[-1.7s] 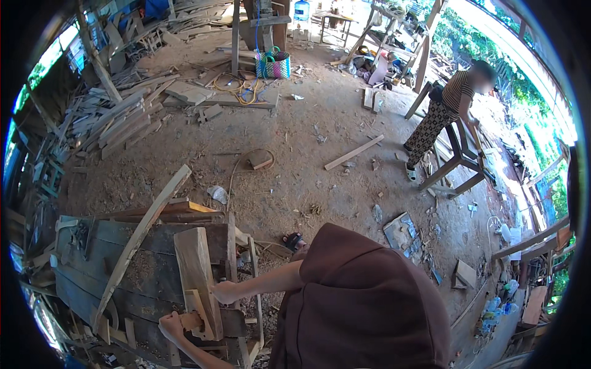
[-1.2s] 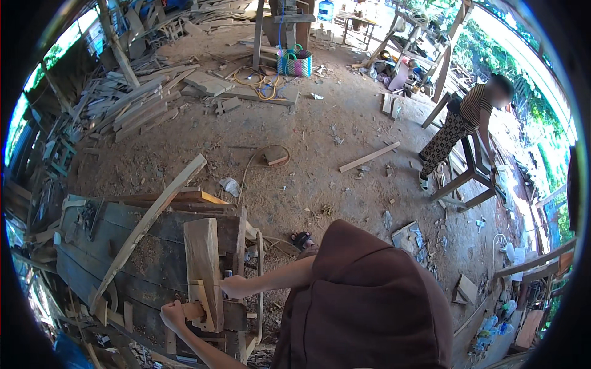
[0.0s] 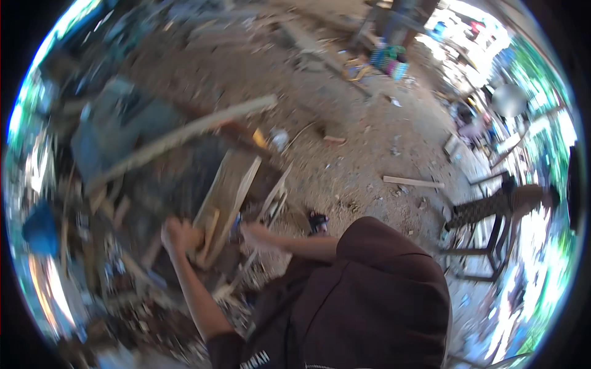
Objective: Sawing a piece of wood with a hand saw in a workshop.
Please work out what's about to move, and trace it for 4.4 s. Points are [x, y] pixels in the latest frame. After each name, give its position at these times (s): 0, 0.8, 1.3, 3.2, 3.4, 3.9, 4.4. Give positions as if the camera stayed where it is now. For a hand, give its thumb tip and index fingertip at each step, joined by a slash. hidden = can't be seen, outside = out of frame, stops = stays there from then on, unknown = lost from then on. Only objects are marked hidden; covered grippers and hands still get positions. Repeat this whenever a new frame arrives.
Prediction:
small hand saw: [231, 227] [209, 210] [210, 210] [220, 214] [211, 209] [215, 212] [218, 212]
right hand: [243, 240]/[246, 234] [232, 221]/[236, 219] [233, 222]/[238, 221] [241, 224]/[242, 221] [235, 220]/[238, 216] [238, 221]/[243, 219] [242, 222]/[245, 220]

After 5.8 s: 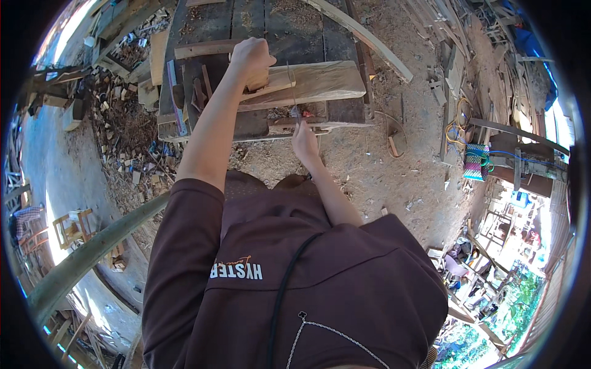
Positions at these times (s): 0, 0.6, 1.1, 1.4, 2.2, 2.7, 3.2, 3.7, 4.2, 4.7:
small hand saw: [294, 94] [292, 86] [292, 79] [291, 81] [292, 83] [294, 86] [291, 85] [292, 92] [292, 93] [290, 87]

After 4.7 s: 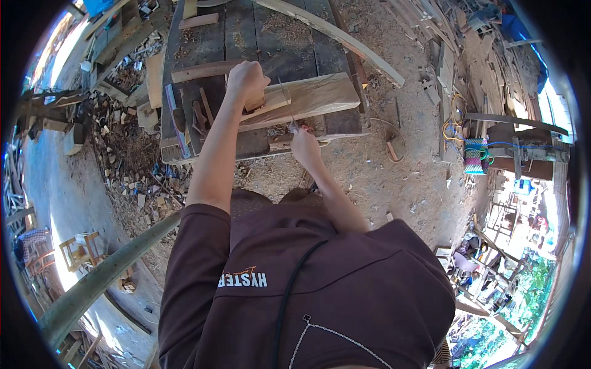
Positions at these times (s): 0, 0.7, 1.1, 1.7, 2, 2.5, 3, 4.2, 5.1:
small hand saw: [287, 104] [289, 99] [282, 87] [305, 110] [293, 102] [297, 116] [291, 103] [290, 108] [296, 116]
left hand: [263, 80]/[255, 79] [263, 79]/[256, 77] [266, 79]/[257, 78] [263, 78]/[254, 78] [264, 75]/[254, 76] [261, 71]/[250, 71] [258, 67]/[249, 65] [258, 61]/[253, 62] [256, 63]/[250, 64]
right hand: [296, 130]/[298, 135] [298, 128]/[300, 135] [292, 111]/[294, 117] [313, 140]/[314, 144] [302, 134]/[304, 138] [299, 141]/[301, 146] [294, 122]/[297, 125] [296, 123]/[297, 126] [298, 139]/[300, 142]

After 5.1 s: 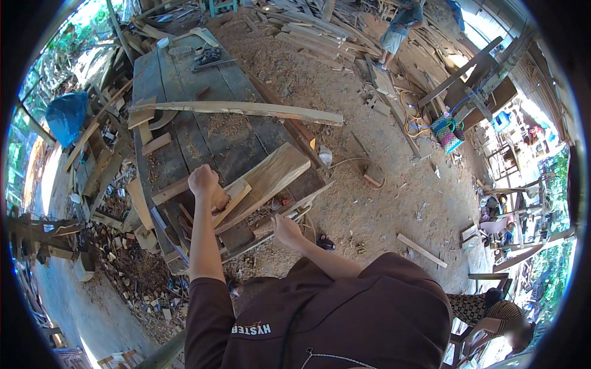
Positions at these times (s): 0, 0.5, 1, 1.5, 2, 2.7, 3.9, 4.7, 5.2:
small hand saw: [262, 200] [265, 203] [261, 203] [255, 197] [252, 192] [261, 196] [261, 201] [250, 189] [244, 182]
left hand: [211, 171]/[208, 173] [212, 172]/[209, 174] [212, 172]/[210, 175] [213, 171]/[210, 174] [214, 170]/[211, 172] [211, 171]/[208, 174] [216, 173]/[212, 176] [221, 178]/[220, 182] [223, 179]/[221, 182]
right hand: [272, 218]/[276, 219] [273, 219]/[278, 223] [272, 219]/[277, 222] [265, 210]/[270, 213] [264, 204]/[268, 206] [270, 214]/[275, 216] [274, 220]/[280, 222] [266, 211]/[272, 215] [258, 202]/[262, 205]

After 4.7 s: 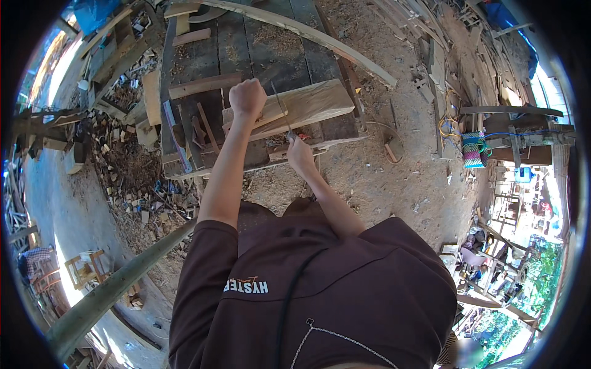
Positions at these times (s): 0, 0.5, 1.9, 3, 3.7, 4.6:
small hand saw: [282, 111] [278, 101] [281, 116] [276, 102] [284, 123] [288, 119]
left hand: [257, 88]/[254, 92] [259, 90]/[256, 92] [261, 99]/[257, 103] stops
right hand: [291, 139]/[294, 145] [286, 126]/[289, 131] [292, 140]/[294, 145] [288, 126]/[290, 130] [293, 146]/[296, 150] [295, 143]/[297, 148]

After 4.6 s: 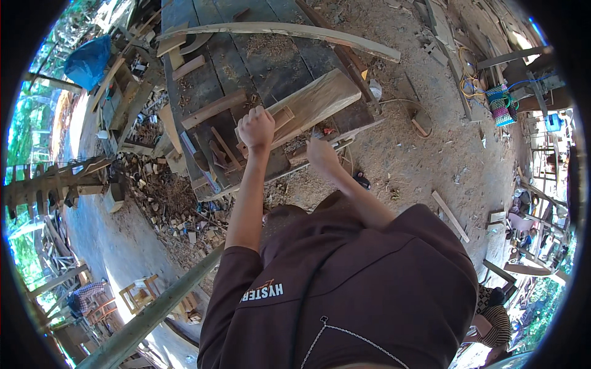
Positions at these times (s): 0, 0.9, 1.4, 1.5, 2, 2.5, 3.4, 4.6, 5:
small hand saw: [297, 122] [304, 131] [298, 124] [304, 132] [300, 131] [296, 123] [287, 113] [293, 122] [293, 116]
left hand: [262, 110]/[261, 116] [261, 109]/[259, 113] [260, 107]/[259, 111] [260, 107]/[258, 111] [257, 103]/[254, 108] [254, 102]/[253, 106] [256, 100]/[254, 105] [251, 101]/[249, 107] [255, 98]/[255, 109]

